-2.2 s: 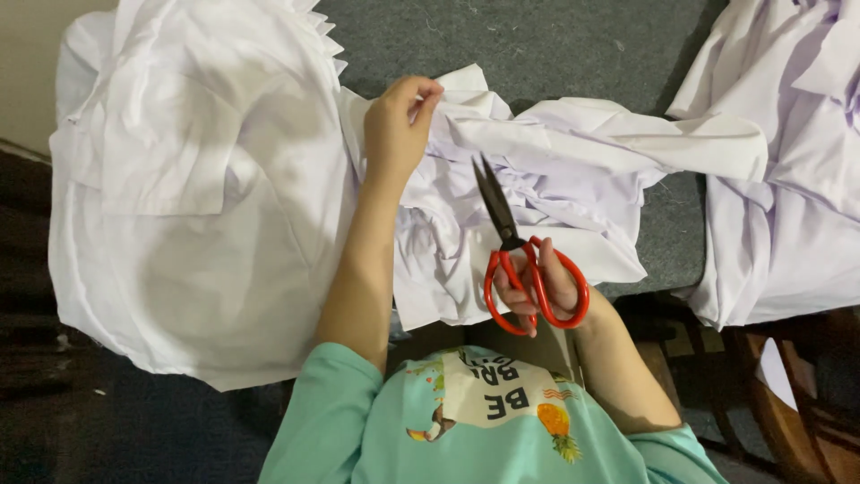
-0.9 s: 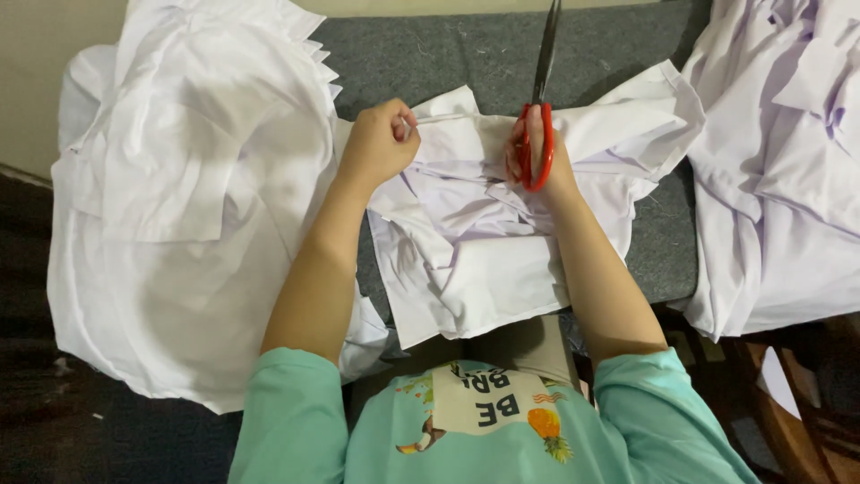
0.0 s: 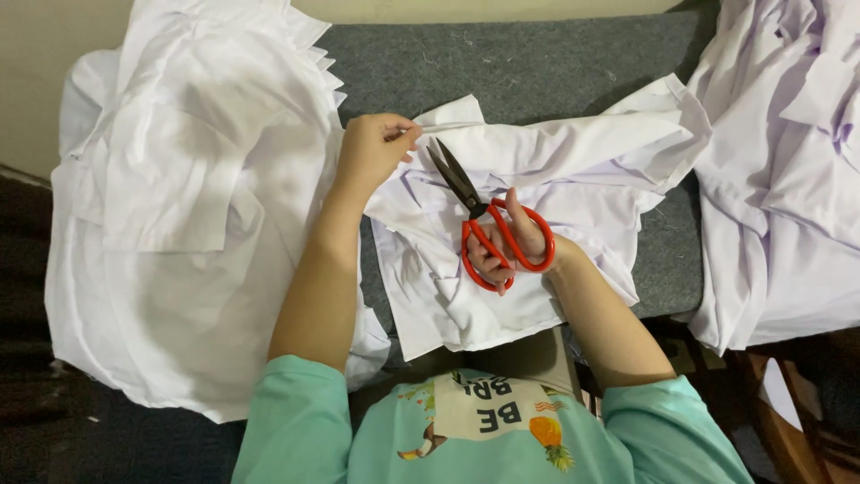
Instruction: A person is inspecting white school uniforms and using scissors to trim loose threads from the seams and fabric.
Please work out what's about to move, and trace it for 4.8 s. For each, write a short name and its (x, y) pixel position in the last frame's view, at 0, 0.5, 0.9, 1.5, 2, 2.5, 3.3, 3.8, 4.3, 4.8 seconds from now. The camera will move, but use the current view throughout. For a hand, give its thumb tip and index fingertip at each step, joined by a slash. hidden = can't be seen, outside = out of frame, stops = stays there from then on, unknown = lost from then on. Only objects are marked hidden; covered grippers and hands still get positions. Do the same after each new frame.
red-handled scissors: (482, 215) (475, 203) (469, 203) (465, 200) (464, 204) (515, 192) (704, 285) (692, 259) (685, 258) (689, 250)
left hand: (417, 135)/(419, 129) (410, 136)/(411, 131) (410, 138)/(413, 132) (411, 137)/(413, 132) (411, 138)/(413, 132) (389, 113)/(396, 109) (371, 25)/(347, 49) (378, 112)/(362, 101) (349, 159)/(352, 159) (387, 259)/(383, 264)
right hand: (520, 190)/(477, 254) (504, 178)/(479, 240) (491, 179)/(477, 240) (478, 179)/(475, 238) (475, 182)/(478, 239) (551, 188)/(504, 228) (689, 296)/(704, 323) (677, 279)/(696, 289) (668, 271)/(691, 297) (670, 265)/(691, 259)

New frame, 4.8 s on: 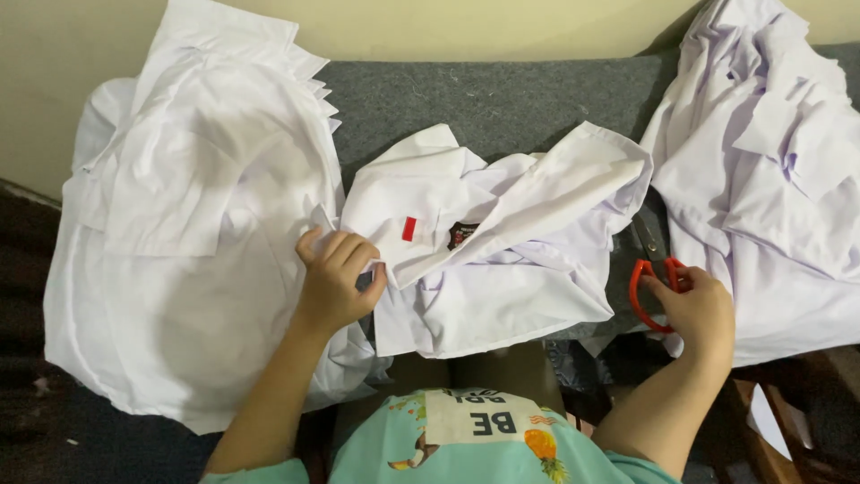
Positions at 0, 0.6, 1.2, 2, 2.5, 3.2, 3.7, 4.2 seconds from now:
red-handled scissors: (657, 259) (647, 236) stops
white uniform shirt with badge: (494, 239) (494, 236) (469, 192) (460, 208) (450, 202) (457, 195) (451, 194) (453, 161)
left hand: (377, 264)/(373, 268) (340, 248)/(302, 171) (295, 92)/(233, 109) (289, 131)/(279, 125) (262, 126)/(249, 123) (331, 256)/(352, 243) (263, 122)/(232, 148) (226, 73)/(224, 84)
right hand: (646, 278)/(667, 275) (576, 186)/(559, 160) (663, 94)/(668, 107) (653, 191)/(621, 166) (644, 211)/(645, 205) (579, 271)/(580, 245) (608, 226)/(633, 164) (670, 185)/(712, 184)

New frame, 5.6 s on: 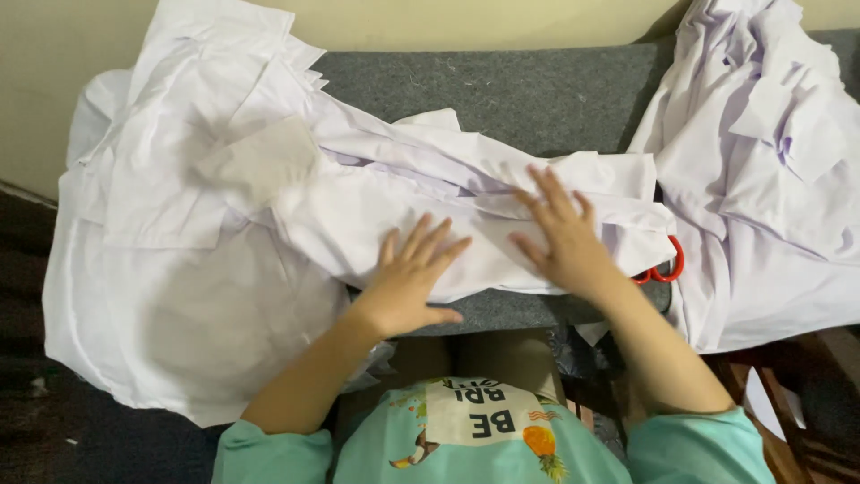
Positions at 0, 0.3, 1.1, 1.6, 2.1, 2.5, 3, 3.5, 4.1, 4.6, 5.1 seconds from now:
red-handled scissors: (668, 261) (668, 261) (668, 261) (668, 261) (668, 261) (668, 261) (668, 261) (695, 257) (730, 251) (495, 290) (485, 282)
white uniform shirt with badge: (460, 212) (456, 216) (464, 207) (459, 231) stops
left hand: (456, 324)/(469, 240) (457, 318)/(461, 277) (295, 120)/(316, 146) (396, 248)/(390, 230) (468, 259)/(456, 206) (453, 226)/(458, 206) (460, 224)/(459, 220) (452, 217)/(453, 217) (451, 221)/(452, 223) stops
right hand: (512, 238)/(509, 191) (488, 275)/(484, 239) (657, 153)/(643, 113) (552, 240)/(544, 208) (485, 279)/(491, 215) (541, 213)/(549, 187) (687, 260)/(681, 266) (649, 266)/(661, 261) (730, 268)/(706, 258) (531, 279)/(482, 337) (513, 268)/(485, 326)

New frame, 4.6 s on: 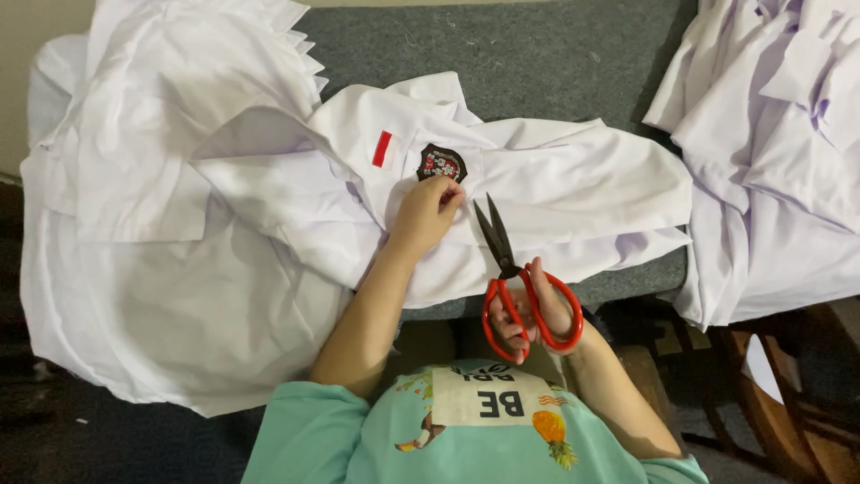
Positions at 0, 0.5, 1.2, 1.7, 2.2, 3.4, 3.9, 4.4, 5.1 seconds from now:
red-handled scissors: (512, 276) (501, 268) (498, 268) (536, 255) (608, 108) (611, 63) (558, 89) (567, 86) (566, 84)
left hand: (462, 199)/(460, 195) (464, 199)/(463, 195) (465, 198)/(462, 196) (448, 168)/(443, 167) outside/(416, 8) (364, 42)/outside (503, 174)/(475, 103) (506, 133)/(495, 115) (521, 97)/(515, 96)
right hand: (545, 259)/(493, 319) (526, 248)/(497, 309) (518, 250)/(500, 308) (563, 252)/(517, 301) (569, 123)/(570, 153) (582, 84)/(603, 99) (539, 122)/(560, 118) (555, 118)/(570, 115) (555, 116)/(569, 113)

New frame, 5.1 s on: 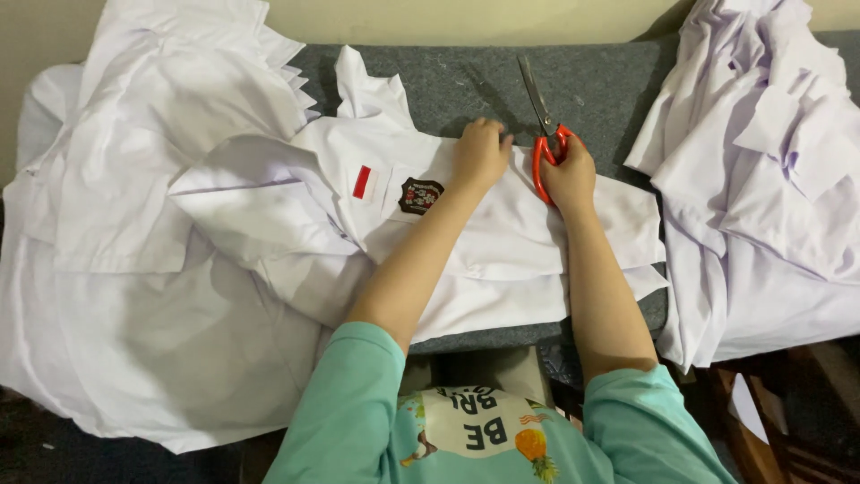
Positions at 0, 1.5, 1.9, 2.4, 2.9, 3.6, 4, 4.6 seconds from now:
red-handled scissors: (548, 130) (554, 131) (555, 132) (556, 133) (523, 164) (512, 164) stops
left hand: (508, 137)/(502, 135) (437, 147)/(436, 135) (439, 152)/(436, 140) (443, 144)/(443, 141) (438, 147)/(441, 138) stops
right hand: (541, 156)/(554, 154) (537, 147)/(557, 149) (544, 153)/(559, 152) (544, 155)/(568, 139) (524, 188)/(541, 156) (517, 190)/(533, 162) (522, 189)/(534, 168) (525, 188)/(536, 170)

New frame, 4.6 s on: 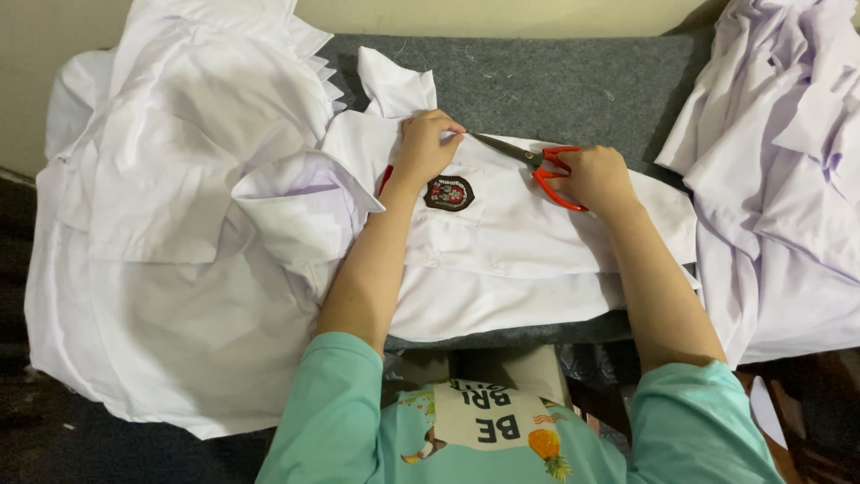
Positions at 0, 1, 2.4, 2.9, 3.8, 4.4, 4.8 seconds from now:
red-handled scissors: (539, 163) (622, 101) (623, 110) stops
left hand: (462, 139)/(466, 134) (379, 75)/(374, 69) (403, 176)/(392, 143) (416, 148)/(394, 140) (361, 114)/(360, 118) (308, 29)/(310, 35) (423, 98)/(429, 90)
right hand: (549, 185)/(561, 166) (611, 113)/(649, 109) (506, 111)/(516, 113) (532, 75)/(533, 28) (500, 63)/(473, 75) outside (459, 106)/(457, 111)

